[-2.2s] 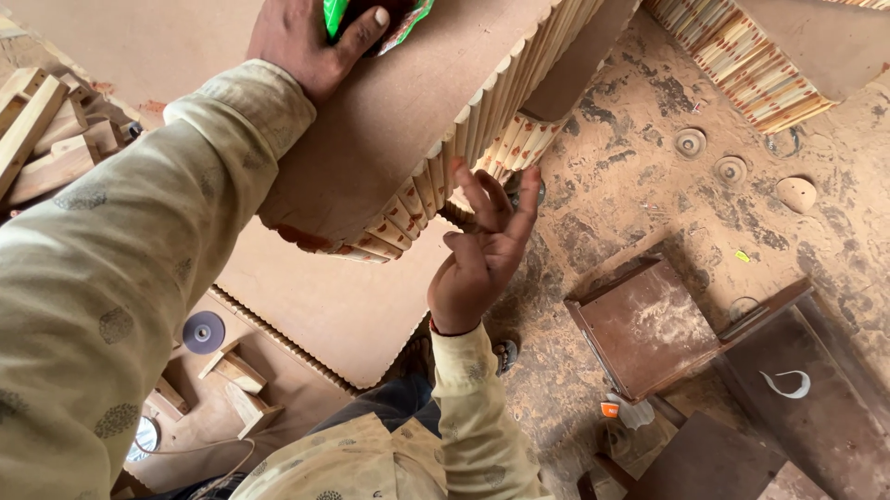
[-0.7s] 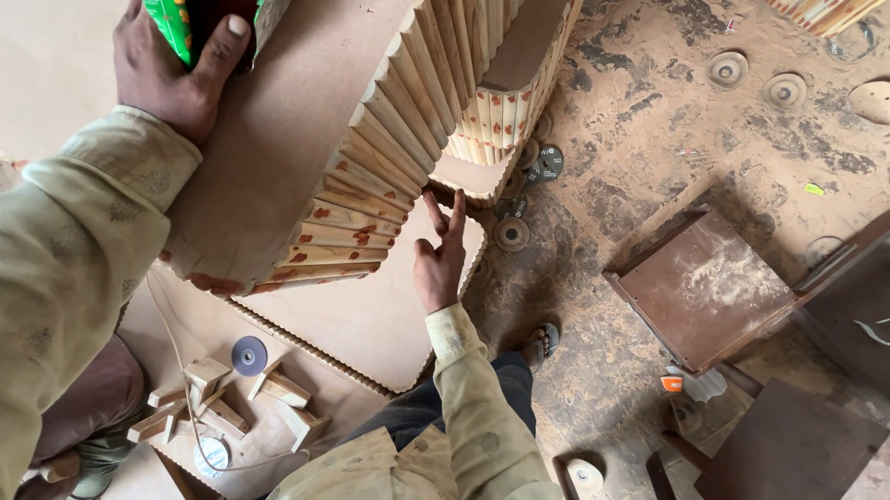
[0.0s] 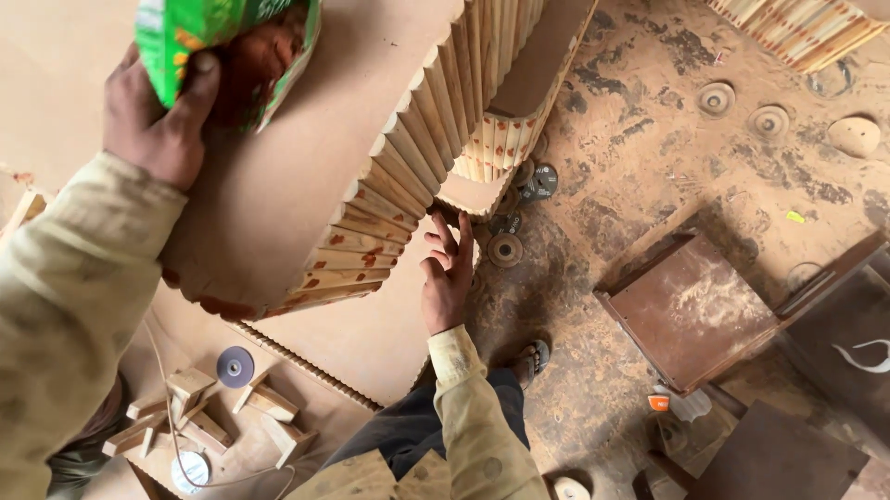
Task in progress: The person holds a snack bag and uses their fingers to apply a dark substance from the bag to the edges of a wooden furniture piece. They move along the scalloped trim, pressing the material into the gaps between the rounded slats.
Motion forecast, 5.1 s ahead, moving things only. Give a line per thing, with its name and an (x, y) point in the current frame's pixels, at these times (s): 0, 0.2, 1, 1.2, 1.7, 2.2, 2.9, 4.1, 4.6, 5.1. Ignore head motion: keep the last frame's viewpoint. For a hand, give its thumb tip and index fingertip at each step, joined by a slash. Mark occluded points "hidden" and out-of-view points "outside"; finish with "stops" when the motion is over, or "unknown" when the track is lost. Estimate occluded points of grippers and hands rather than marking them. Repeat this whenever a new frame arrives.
green snack bag of brown filler: (229, 35) (206, 39) (213, 38) (214, 39) (202, 26) (204, 27) (217, 30) stops
left hand: (199, 71)/(210, 46) (186, 84)/(190, 50) (207, 73)/(202, 38) (207, 73)/(202, 41) (198, 62)/(186, 22) (197, 61)/(190, 30) (208, 68)/(203, 41) (211, 63)/(203, 34) (208, 66)/(200, 32) (207, 69)/(201, 45)
right hand: (428, 260)/(462, 214) (425, 259)/(461, 207) (422, 261)/(456, 207) (425, 258)/(458, 204) (428, 257)/(465, 204) (433, 255)/(473, 201) (414, 279)/(456, 219) (429, 240)/(442, 180) (432, 240)/(447, 177) (435, 241)/(461, 175)

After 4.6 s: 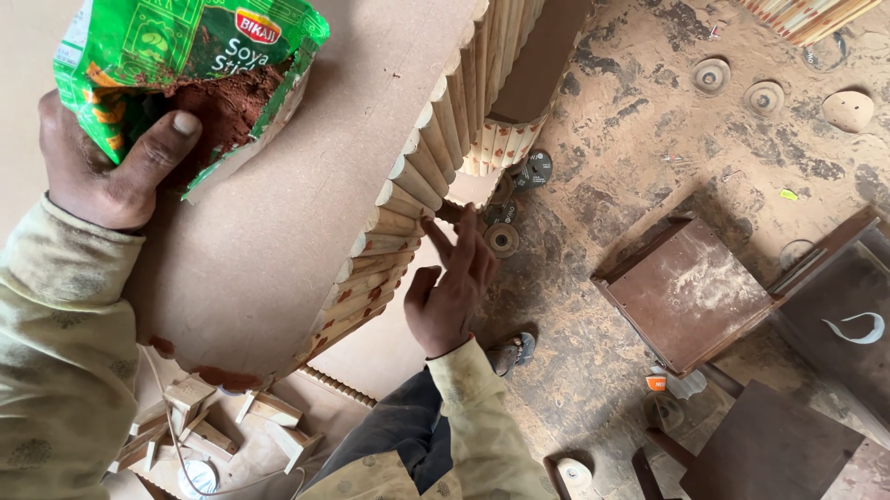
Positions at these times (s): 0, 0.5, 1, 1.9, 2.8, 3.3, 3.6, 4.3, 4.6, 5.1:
green snack bag of brown filler: (192, 69) (193, 73) (204, 83) (211, 87) (223, 85) (213, 90) (214, 96) (212, 95) (232, 90) (277, 117)
left hand: (190, 112)/(178, 73) (189, 114)/(179, 86) (196, 122)/(193, 85) (203, 122)/(202, 95) (210, 125)/(207, 94) (201, 125)/(201, 95) (203, 128)/(202, 98) (200, 125)/(198, 101) (181, 120)/(200, 112) (213, 146)/(227, 119)
right hand: (439, 267)/(455, 205) (443, 267)/(469, 201) (422, 290)/(470, 190) (426, 267)/(483, 203) (428, 262)/(460, 214) (423, 273)/(477, 213) (429, 268)/(495, 185) (442, 259)/(502, 194) (445, 256)/(498, 192) (378, 285)/(437, 174)

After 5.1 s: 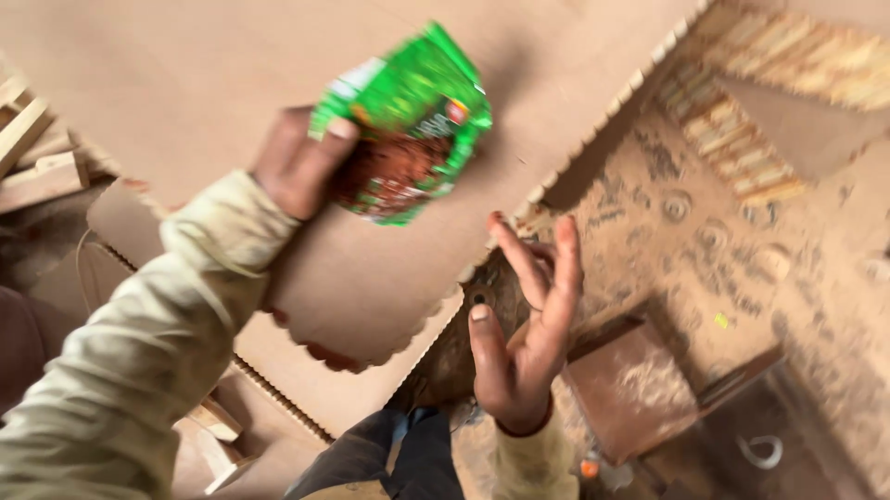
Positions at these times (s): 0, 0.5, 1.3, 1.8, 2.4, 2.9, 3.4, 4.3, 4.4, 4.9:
green snack bag of brown filler: (407, 128) (399, 132) (391, 122) (413, 137) (382, 135) (360, 135) (342, 125) (353, 126) (351, 126) (360, 124)
left hand: (347, 135)/(361, 114) (357, 165)/(378, 155) (361, 158)/(355, 174) (384, 154)/(363, 171) (366, 181)/(367, 109) (353, 188)/(362, 126) (352, 187)/(359, 127) (355, 191)/(359, 131) stops
right hand: (480, 302)/(570, 227) (352, 258)/(430, 182) (366, 240)/(374, 147) (382, 251)/(412, 146) (550, 339)/(560, 292) (537, 320)/(522, 288) (509, 309)/(499, 279) (474, 295)/(489, 256) (481, 297)/(493, 258) (479, 295)/(490, 251)

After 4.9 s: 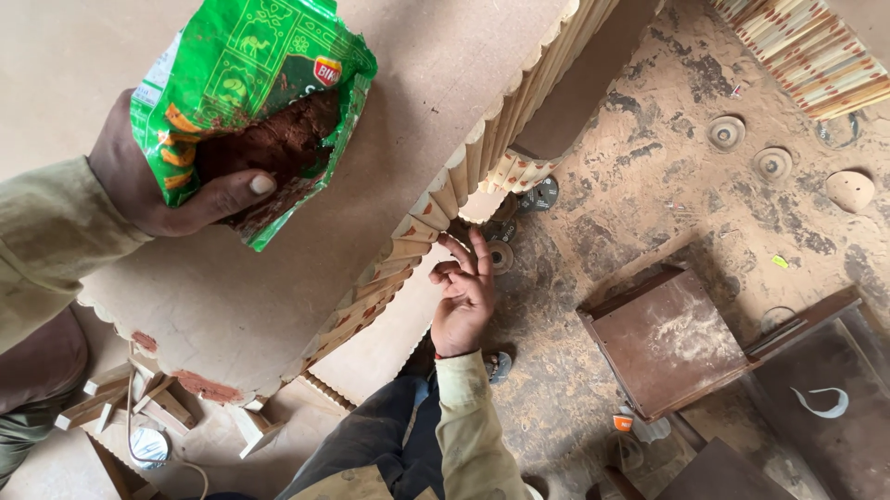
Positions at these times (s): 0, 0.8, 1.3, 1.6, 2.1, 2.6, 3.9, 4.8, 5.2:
green snack bag of brown filler: (253, 111) (255, 119) (260, 120) (264, 119) (271, 121) (272, 123) (234, 107) stops
left hand: (266, 191)/(263, 122) (270, 192)/(265, 126) (274, 192)/(268, 123) (275, 191)/(271, 123) (278, 195)/(276, 133) (281, 196)/(280, 138) (266, 186)/(258, 117) (257, 183)/(243, 110) (258, 183)/(244, 113)
right hand: (460, 282)/(473, 231) (473, 276)/(493, 220) (481, 277)/(504, 220) (489, 280)/(511, 212) (450, 303)/(511, 210) (473, 307)/(528, 210) (472, 293)/(481, 254) (447, 270)/(480, 226) (461, 273)/(488, 230)

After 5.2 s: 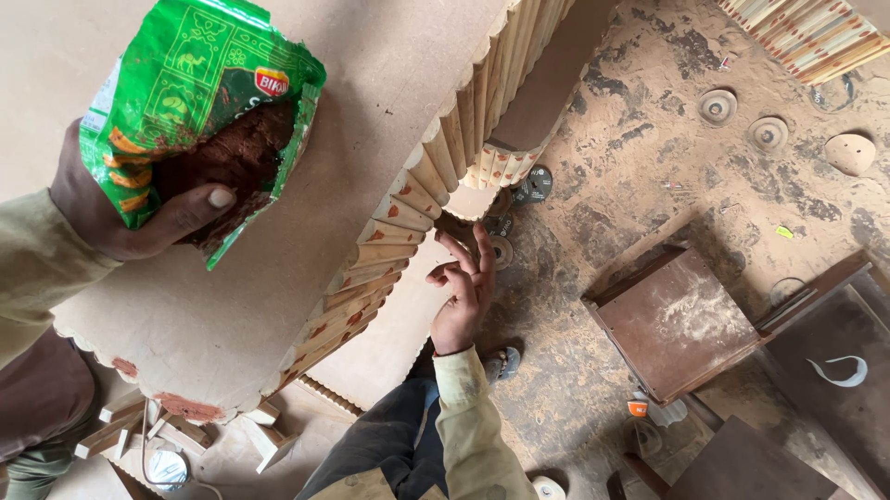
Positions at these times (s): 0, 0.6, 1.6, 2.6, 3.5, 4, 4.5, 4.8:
left hand: (230, 196)/(212, 128) (223, 198)/(204, 129) (228, 200)/(208, 133) (226, 206)/(208, 143) (217, 206)/(197, 136) (225, 208)/(208, 141) (232, 205)/(219, 146) (230, 207)/(218, 149)
right hand: (454, 271)/(479, 226) (461, 262)/(476, 222) (455, 262)/(447, 250) (474, 251)/(495, 211) (467, 238)/(481, 199) (472, 256)/(492, 198) (452, 247)/(481, 190) (458, 248)/(508, 191)

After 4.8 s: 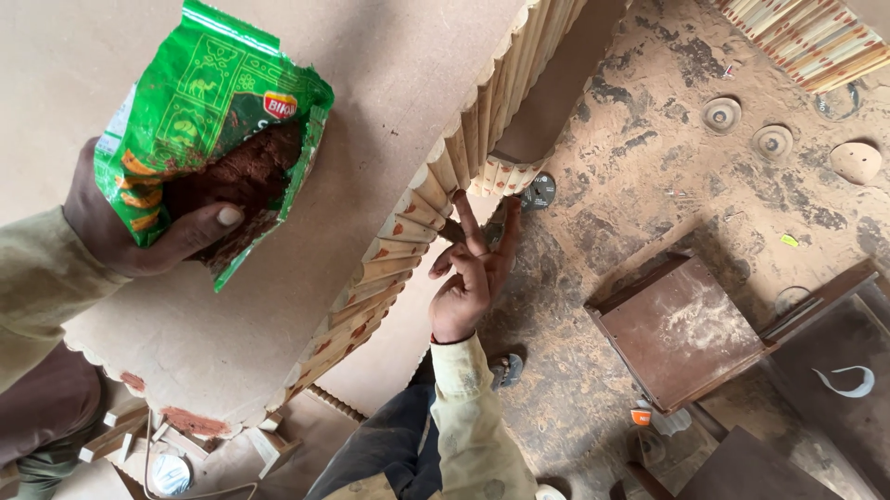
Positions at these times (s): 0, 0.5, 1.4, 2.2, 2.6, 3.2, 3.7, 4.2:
green snack bag of brown filler: (214, 137) (215, 138) (225, 139) (229, 137) (227, 136) (226, 138) (235, 137) (238, 139)
left hand: (235, 211)/(224, 153) (238, 212)/(226, 156) (246, 209)/(235, 150) (250, 207)/(239, 147) stops
right hand: (460, 254)/(511, 197) (473, 265)/(511, 215) (452, 256)/(509, 200) (459, 252)/(516, 197) (472, 254)/(480, 218) (460, 262)/(492, 213) (467, 288)/(521, 196) (426, 287)/(518, 199)

